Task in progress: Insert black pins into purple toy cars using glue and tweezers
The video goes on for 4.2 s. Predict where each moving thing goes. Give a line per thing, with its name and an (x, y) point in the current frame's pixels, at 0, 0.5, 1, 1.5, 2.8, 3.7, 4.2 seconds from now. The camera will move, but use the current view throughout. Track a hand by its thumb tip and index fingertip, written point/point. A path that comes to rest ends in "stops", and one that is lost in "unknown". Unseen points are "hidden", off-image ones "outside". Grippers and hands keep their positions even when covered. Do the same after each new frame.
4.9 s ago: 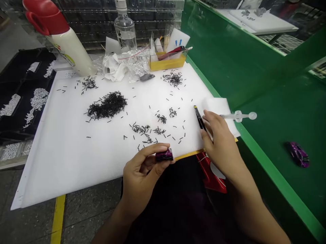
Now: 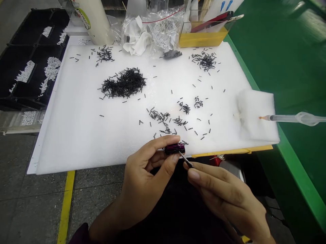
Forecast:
purple toy car: (175, 148) (173, 147) (172, 144) (171, 143) (178, 145) (181, 147) (180, 147)
black tweezers with yellow end: (190, 164) (190, 164) (210, 192) (219, 187) (246, 149) (201, 172) (193, 166)
left hand: (179, 151)/(179, 138) (173, 146)/(179, 139) (172, 143)/(175, 137) (172, 139)/(174, 135) (195, 153)/(185, 135) (194, 157)/(187, 139) (189, 154)/(184, 139)
right hand: (200, 189)/(195, 202) (192, 185)/(197, 187) (184, 175)/(202, 179) (190, 170)/(212, 174) (220, 145)/(235, 152) (205, 190)/(202, 203) (206, 182)/(194, 197)

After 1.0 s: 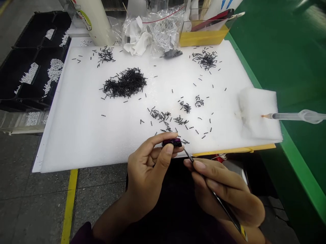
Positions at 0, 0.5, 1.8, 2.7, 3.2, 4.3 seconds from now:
purple toy car: (172, 142) (171, 141) (178, 143) (181, 146) stops
black tweezers with yellow end: (210, 190) (219, 184) (246, 147) (201, 169) (193, 164) (196, 167)
left hand: (172, 142)/(175, 135) (172, 138)/(174, 134) (195, 152)/(185, 133) (194, 155)/(187, 137) (190, 152)/(184, 137) (184, 153)/(185, 139)
right hand: (185, 173)/(202, 177) (191, 168)/(211, 171) (219, 143)/(235, 150) (205, 187)/(202, 200) (206, 180)/(194, 194) (204, 186)/(195, 190)

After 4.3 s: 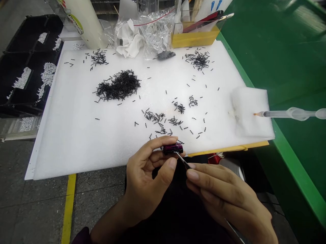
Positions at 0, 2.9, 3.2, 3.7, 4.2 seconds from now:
purple toy car: (173, 148) (169, 149) (168, 147) (173, 145) (184, 153)
black tweezers with yellow end: (188, 167) (229, 202) (206, 201) (227, 187) (265, 209)
left hand: (177, 154)/(177, 140) (173, 144)/(175, 144) (171, 144)/(176, 143) (174, 147)/(181, 138) (186, 155)/(190, 143)
right hand: (197, 186)/(186, 192) (189, 163)/(186, 157) (182, 159)/(173, 150) (185, 151)/(181, 145) (194, 156)/(194, 150)

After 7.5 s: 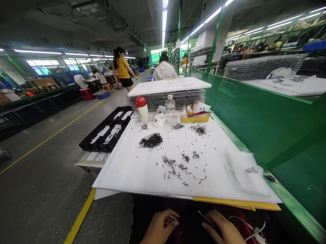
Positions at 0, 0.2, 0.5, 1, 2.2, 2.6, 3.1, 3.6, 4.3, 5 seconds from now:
black tweezers with yellow end: (208, 220) (207, 217) (211, 220) (212, 220) (214, 220) stops
left hand: (178, 223)/(181, 218) (184, 223)/(185, 215) (187, 226)/(189, 218) (162, 162)/(162, 153) (176, 182)/(180, 175) (178, 177)/(180, 171) (179, 171)/(181, 171) (181, 174)/(182, 174) (180, 174)/(180, 174) (172, 172)/(176, 169)
right hand: (203, 219)/(201, 222) (201, 215)/(200, 219) (201, 213)/(198, 216) (201, 212)/(199, 215) (203, 212)/(203, 220) (202, 212)/(205, 223) (204, 213)/(204, 219) (204, 214)/(203, 219) (203, 212)/(200, 211) (203, 211)/(202, 215)

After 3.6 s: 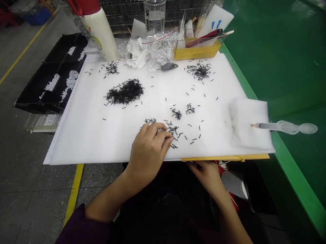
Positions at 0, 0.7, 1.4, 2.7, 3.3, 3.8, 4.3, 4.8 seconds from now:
left hand: (170, 137)/(171, 136) (167, 137)/(168, 137) (157, 136)/(162, 132) (180, 132)/(182, 138) (154, 117)/(161, 115) (157, 140)/(164, 141) (166, 137)/(169, 140) (158, 130)/(157, 136)

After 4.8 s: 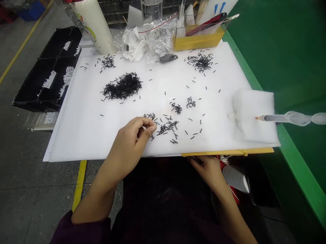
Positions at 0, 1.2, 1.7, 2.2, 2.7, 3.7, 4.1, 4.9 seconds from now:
small pinch of black pins: hidden (135, 128) (103, 87) hidden hidden hidden hidden hidden
left hand: (157, 125)/(156, 131) (130, 110)/(143, 110) (98, 66)/(111, 61) (57, 10)/(91, 29) (122, 111)/(127, 106) (158, 139)/(162, 128) (149, 143)/(155, 136) (118, 106)/(122, 98)

